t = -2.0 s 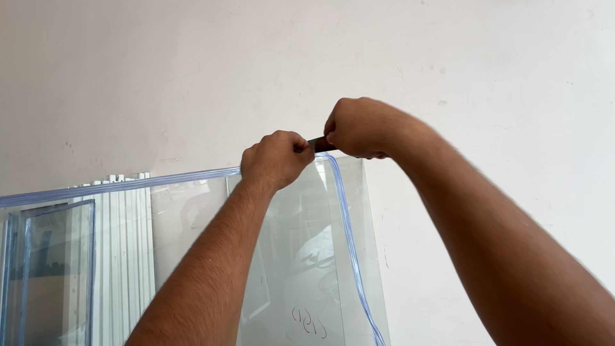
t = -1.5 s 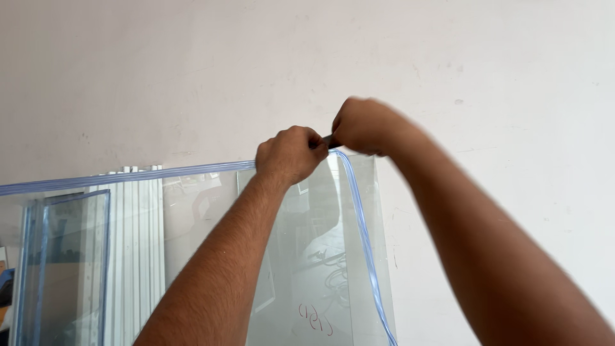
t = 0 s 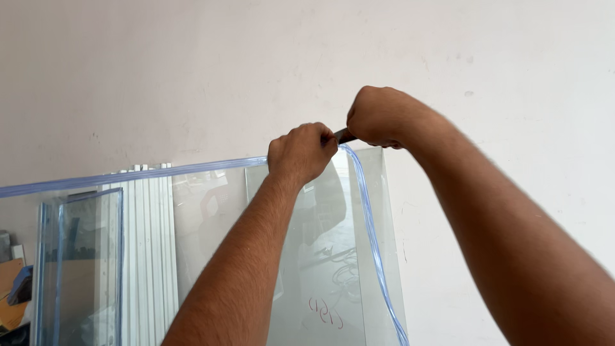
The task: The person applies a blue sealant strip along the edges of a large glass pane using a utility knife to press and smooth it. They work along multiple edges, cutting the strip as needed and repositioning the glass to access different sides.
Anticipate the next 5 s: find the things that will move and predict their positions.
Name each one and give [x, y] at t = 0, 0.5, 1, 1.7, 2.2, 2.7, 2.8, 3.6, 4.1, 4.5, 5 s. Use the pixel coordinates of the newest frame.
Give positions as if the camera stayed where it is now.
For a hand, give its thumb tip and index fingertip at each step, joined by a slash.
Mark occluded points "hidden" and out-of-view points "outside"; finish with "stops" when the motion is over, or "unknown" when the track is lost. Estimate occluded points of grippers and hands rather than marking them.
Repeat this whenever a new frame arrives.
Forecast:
dark flat knife blade: [344, 136] [334, 138] [340, 113] [371, 141] [373, 130] [377, 148] [381, 142] [364, 143] [374, 135] [367, 137] [367, 134]
large clear glass pane: [187, 259] [187, 256] [188, 254] [194, 255] [194, 253] [212, 255] [212, 253] [191, 254] [215, 252] [203, 238] [190, 250]
left hand: [332, 144]/[327, 147] [332, 143]/[326, 145] [332, 140]/[325, 142] [341, 150]/[329, 148] [347, 185]/[323, 153] [353, 180]/[331, 150] [349, 182]/[328, 155] [342, 177]/[324, 155] [351, 166]/[340, 142] [344, 169]/[335, 146] [340, 169]/[333, 149]
right hand: [364, 132]/[368, 145] [358, 137]/[362, 146] [352, 118]/[351, 123] [355, 159]/[359, 162] [359, 150]/[362, 152] [367, 163]/[363, 167] [373, 154]/[365, 155] [356, 165]/[350, 165] [364, 152]/[361, 151] [361, 156]/[358, 155] [359, 157]/[350, 153]

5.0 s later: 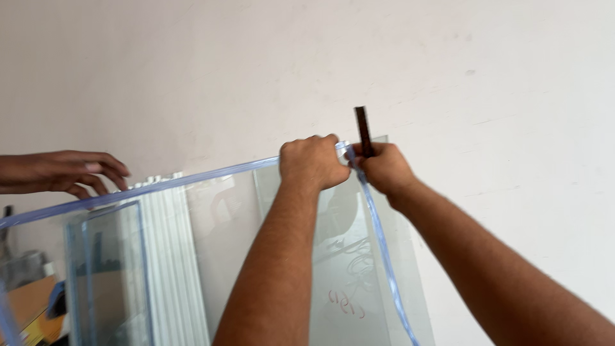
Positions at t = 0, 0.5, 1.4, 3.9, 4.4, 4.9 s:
dark flat knife blade: [364, 135] [370, 141] [365, 153] [391, 259] [486, 241] [430, 286]
large clear glass pane: [202, 264] [207, 274] [200, 269] hidden hidden [270, 310]
blue sealant strip: [349, 151] [355, 148] [349, 152] [396, 299] [458, 251] [386, 334]
right hand: [359, 158]/[350, 155] [361, 163]/[356, 160] [367, 177]/[360, 176] [387, 283]/[387, 278] [471, 269]/[479, 264] [423, 304]/[420, 307]

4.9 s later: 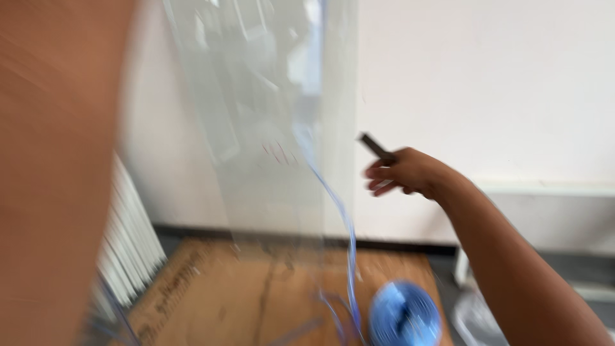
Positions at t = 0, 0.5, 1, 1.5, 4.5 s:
dark flat knife blade: [380, 151] outside outside outside hidden
large clear glass pane: [207, 183] [92, 121] [85, 123] [95, 130] [28, 286]
blue sealant strip: [334, 197] outside outside outside [179, 205]
left hand: [297, 47]/outside outside outside outside outside
right hand: [370, 168]/[366, 171] outside outside outside [33, 163]/[30, 165]

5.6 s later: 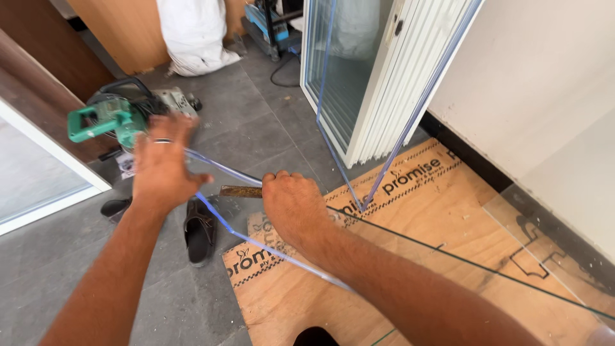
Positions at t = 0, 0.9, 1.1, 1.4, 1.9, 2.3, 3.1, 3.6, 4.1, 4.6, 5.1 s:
dark flat knife blade: [244, 192] [327, 124] [337, 122] [348, 124] [357, 142] [410, 167] [486, 178] [499, 155] [518, 178] [533, 170] [554, 197]
large clear glass pane: [384, 279] [365, 243] [373, 251] [375, 249] [376, 255] [384, 262] [399, 271] [407, 267] [425, 272] [438, 277] [433, 278]
blue sealant strip: [231, 172] [283, 144] [292, 145] [306, 145] [320, 162] [354, 181] [388, 184] [412, 178] [444, 190] [454, 183] [478, 200]
left hand: [205, 183]/[183, 126] [242, 170]/[240, 132] [251, 176]/[246, 140] [272, 181]/[264, 142] [296, 191]/[289, 146] [302, 190]/[300, 150] [315, 200]/[311, 165] [354, 211]/[345, 167] [387, 219]/[376, 176] [390, 207]/[387, 164] [416, 226]/[417, 174]
right hand: [280, 201]/[280, 193] [321, 145]/[328, 165] [331, 142]/[340, 163] [339, 143]/[347, 161] [351, 162]/[365, 177] [402, 192]/[415, 211] [473, 205]/[485, 217] [494, 182]/[494, 191] [519, 208]/[511, 218] [524, 190]/[528, 205] [550, 221]/[542, 235]

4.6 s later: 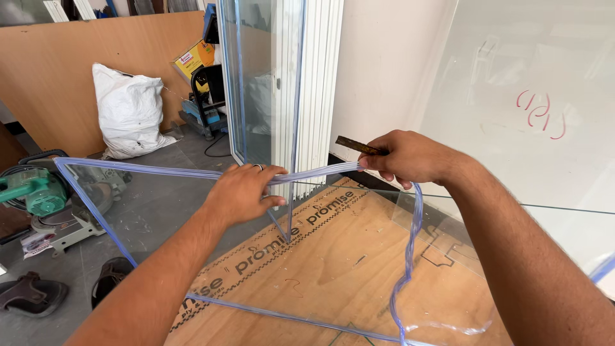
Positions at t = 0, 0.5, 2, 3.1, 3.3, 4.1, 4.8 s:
dark flat knife blade: [360, 147] [382, 165] [524, 155] [548, 193] [598, 182] [595, 167] [605, 165]
large clear glass pane: [336, 259] [330, 259] [297, 251] [298, 250] [307, 253] [316, 262] [338, 264]
blue sealant strip: [322, 172] [342, 181] [418, 183] [450, 202] [476, 200] [492, 195] [524, 196]
left hand: [284, 204]/[280, 172] [306, 215]/[303, 175] [342, 221]/[326, 194] [379, 219]/[361, 193] [382, 222]/[364, 196] [405, 227]/[389, 199] [457, 227]/[434, 200]
right hand: [357, 162]/[369, 175] [382, 182]/[387, 197] [530, 178]/[520, 180] [542, 210]/[543, 227] [597, 201]/[599, 213] [595, 186]/[583, 196] [607, 186]/[608, 202]

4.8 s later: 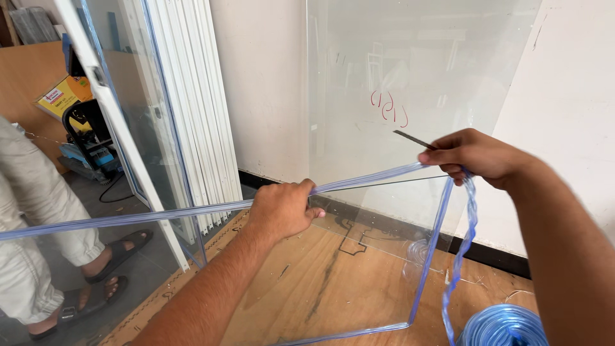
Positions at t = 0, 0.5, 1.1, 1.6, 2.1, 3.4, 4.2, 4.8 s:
dark flat knife blade: [418, 141] [469, 131] [465, 133] [451, 143] [443, 148] [445, 164] [445, 166] [451, 175]
large clear glass pane: [221, 279] [236, 279] [229, 276] [254, 272] [271, 260] [309, 238] [310, 244] [325, 241]
blue sealant strip: [370, 178] [387, 177] [391, 176] [401, 180] [419, 175] [435, 183] [435, 181] [431, 178]
left hand: [325, 217]/[307, 196] [338, 227]/[319, 201] [347, 222]/[328, 194] [369, 221]/[351, 195] [401, 211]/[382, 183] [433, 210]/[411, 192] [428, 185]/[423, 181] [429, 181]/[423, 176]
right hand: [420, 158]/[429, 170] [456, 159]/[476, 160] [454, 161]/[468, 165] [449, 168]/[459, 168] [451, 171]/[449, 171] [453, 183]/[445, 178] [450, 177]/[444, 175] [467, 188]/[461, 183]

